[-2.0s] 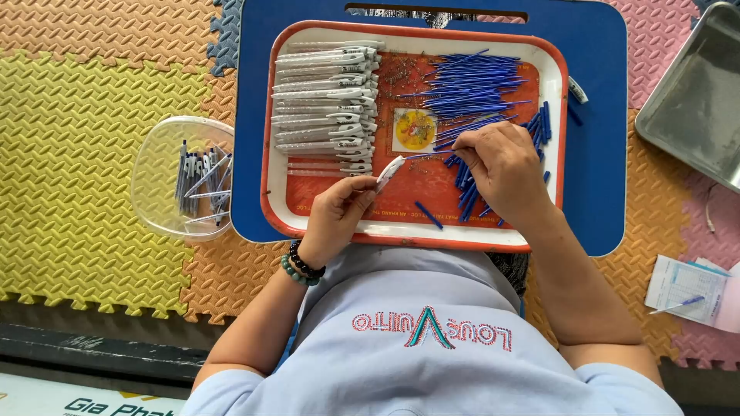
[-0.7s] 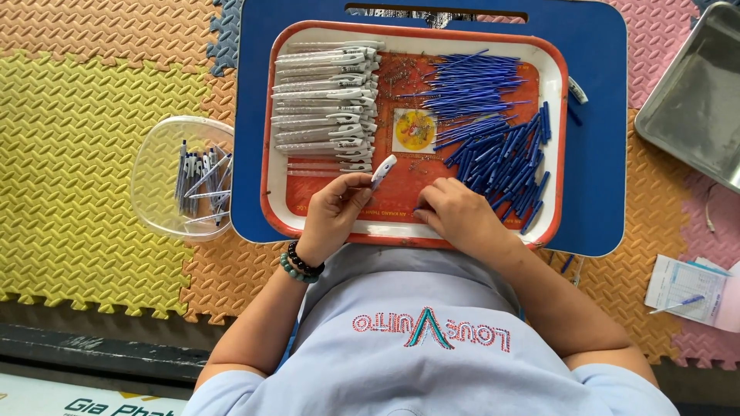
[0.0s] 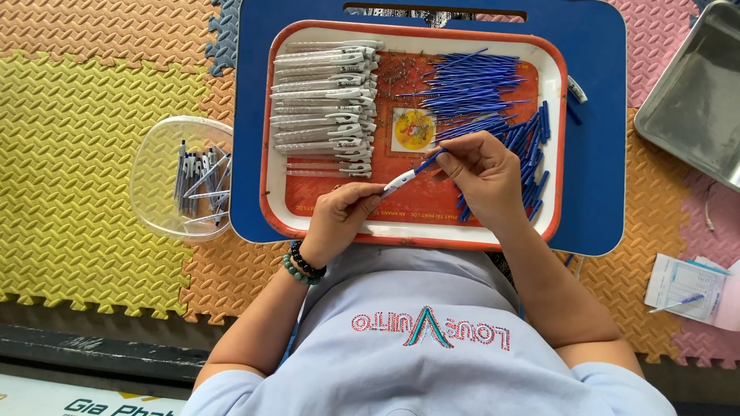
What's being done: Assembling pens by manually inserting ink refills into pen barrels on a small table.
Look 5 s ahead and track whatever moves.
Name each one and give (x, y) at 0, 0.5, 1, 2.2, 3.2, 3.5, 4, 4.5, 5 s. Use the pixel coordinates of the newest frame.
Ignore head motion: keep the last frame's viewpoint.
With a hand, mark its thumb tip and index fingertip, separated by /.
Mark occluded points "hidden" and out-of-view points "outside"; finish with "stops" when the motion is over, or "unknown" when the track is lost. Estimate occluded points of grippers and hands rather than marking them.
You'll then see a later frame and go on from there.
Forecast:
white pen barrel: (384, 191) (384, 193) (387, 196) (186, 143) hidden hidden hidden hidden hidden
white pen barrel: (330, 173) (330, 173) (330, 173) (330, 173) (373, 183) (376, 187) (369, 181) (379, 180) (382, 181)
thin blue ink refill: hidden hidden hidden hidden hidden hidden hidden (463, 135) (405, 174)
left hand: (377, 197)/(384, 186) (377, 197)/(385, 189) (378, 201)/(387, 194) (178, 161)/(175, 151) (362, 189)/(368, 182) (367, 194)/(371, 185) (370, 191)/(370, 170) (377, 194)/(374, 175) (381, 196)/(379, 178)
right hand: (440, 157)/(441, 147) (435, 172)/(432, 168) (425, 180)/(422, 177) (420, 171)/(426, 164) (417, 169)/(412, 159) (417, 180)/(414, 164) (511, 100)/(506, 95) (480, 132)/(480, 132) (425, 173)/(417, 166)

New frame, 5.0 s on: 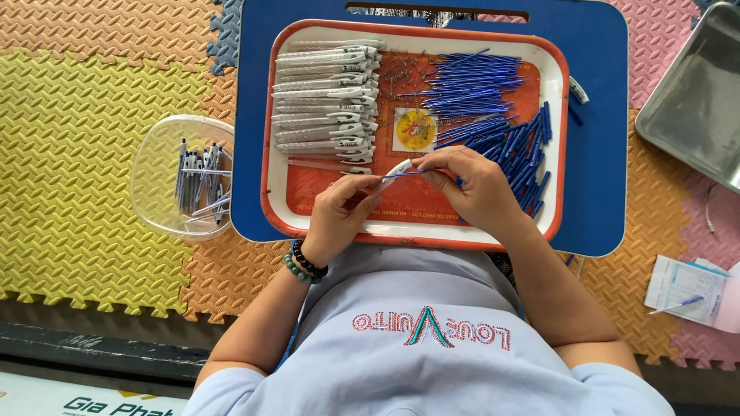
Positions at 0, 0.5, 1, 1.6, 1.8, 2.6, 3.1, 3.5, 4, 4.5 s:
white pen barrel: (384, 180) (372, 177) (381, 185) (378, 183) (382, 186) (382, 187) (388, 195) stops
thin blue ink refill: (407, 173) (429, 156) (443, 160) hidden hidden hidden hidden hidden hidden hidden
blue pen plunger tube: hidden hidden hidden hidden (470, 162) (435, 167) (430, 183) (434, 183) hidden hidden
left hand: (383, 195)/(381, 178) (372, 190)/(370, 172) (376, 194)/(379, 180) (376, 192)/(378, 177) (377, 196)/(381, 181) (379, 196)/(382, 181) (383, 202)/(389, 192) (384, 200)/(390, 192) (386, 202)/(387, 196) (386, 204)/(387, 198)
right hand: (427, 173)/(419, 166) (466, 157)/(458, 156) (488, 144)/(480, 140) (478, 161)/(482, 151) (473, 150)/(476, 145) (436, 171)/(434, 164) (425, 186)/(424, 180) (444, 181)/(441, 175) (425, 188)/(426, 185) (423, 184)/(425, 191)

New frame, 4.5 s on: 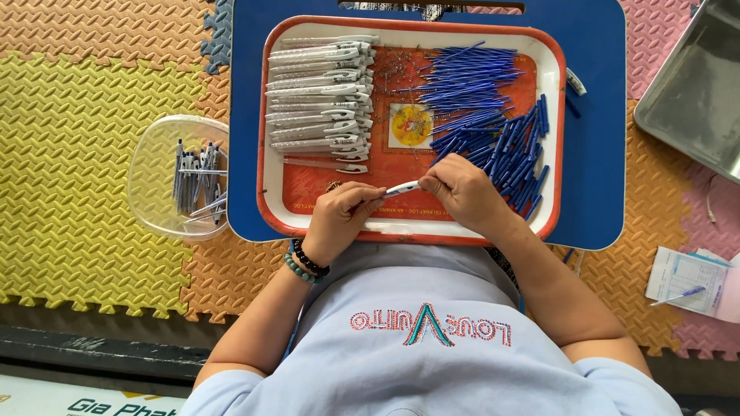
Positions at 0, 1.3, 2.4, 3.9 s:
white pen barrel: (386, 193) (184, 150) hidden hidden
white pen barrel: (326, 165) (326, 165) (377, 183) (386, 167)
rectangular metal tray: (701, 89) (701, 89) (701, 89) outside
left hand: (383, 201)/(384, 195) (181, 160)/(167, 148) (365, 189)/(370, 180) (366, 182)/(373, 166)
right hand: (419, 180)/(422, 187) (378, 166)/(376, 164) (414, 170)/(415, 166) (663, 158)/(642, 167)

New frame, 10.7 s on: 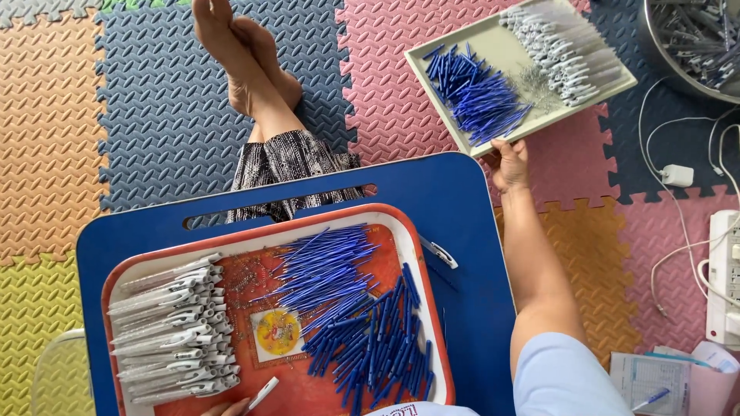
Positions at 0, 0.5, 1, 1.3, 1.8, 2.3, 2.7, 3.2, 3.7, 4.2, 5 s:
white pen barrel: hidden hidden (256, 414) outside outside outside outside outside outside outside outside
cream tray of pen parts: (520, 72) (510, 80) (500, 102) (477, 311) stops
right hand: (489, 142)/(505, 136) (484, 148)/(498, 145) (490, 156)/(493, 156) (506, 198)/(508, 189) (488, 377)/(508, 335) (420, 386)/(406, 375) (330, 379)/(341, 375) outside/(310, 408) (423, 239)/(418, 233) (322, 394)/(305, 366) outside/(285, 405)

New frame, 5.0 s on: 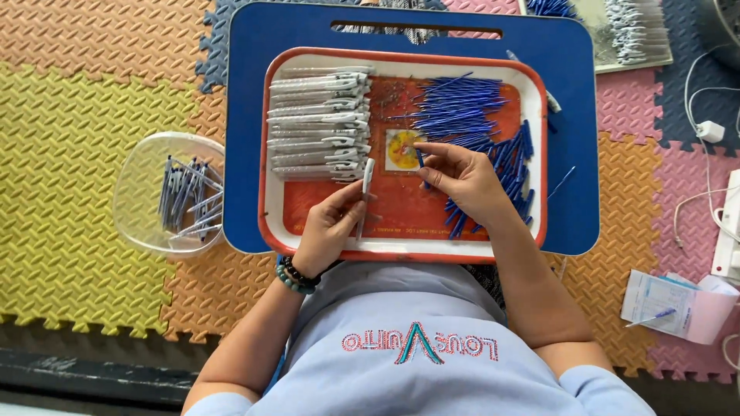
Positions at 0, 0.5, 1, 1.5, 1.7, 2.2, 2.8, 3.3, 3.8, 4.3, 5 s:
blue pen plunger tube: (421, 165) (415, 206) (415, 206) (415, 206) (415, 206) (415, 206) (415, 206) (415, 206) (415, 206) (415, 206) (416, 199)
thin blue ink refill: hidden hidden hidden hidden hidden hidden hidden hidden (452, 141) (421, 168) (388, 167)
left hand: (362, 205)/(364, 178) (357, 202)/(359, 178) (357, 201)/(362, 177) (368, 209)/(375, 185) (367, 211)/(377, 188) (368, 212)/(380, 189) (367, 210)/(378, 187) (368, 211)/(378, 186) (369, 211)/(378, 187) (368, 211)/(378, 188) (363, 206)/(372, 184)
right hand: (419, 174)/(417, 145) (449, 151)/(448, 146) (396, 185)/(401, 170) (390, 168)/(394, 158) (396, 163)/(399, 156) (406, 176)/(402, 165) (467, 149)/(475, 146) (470, 139)/(473, 130) (468, 137)/(472, 132) (446, 156)/(438, 155) (426, 202)/(427, 194)

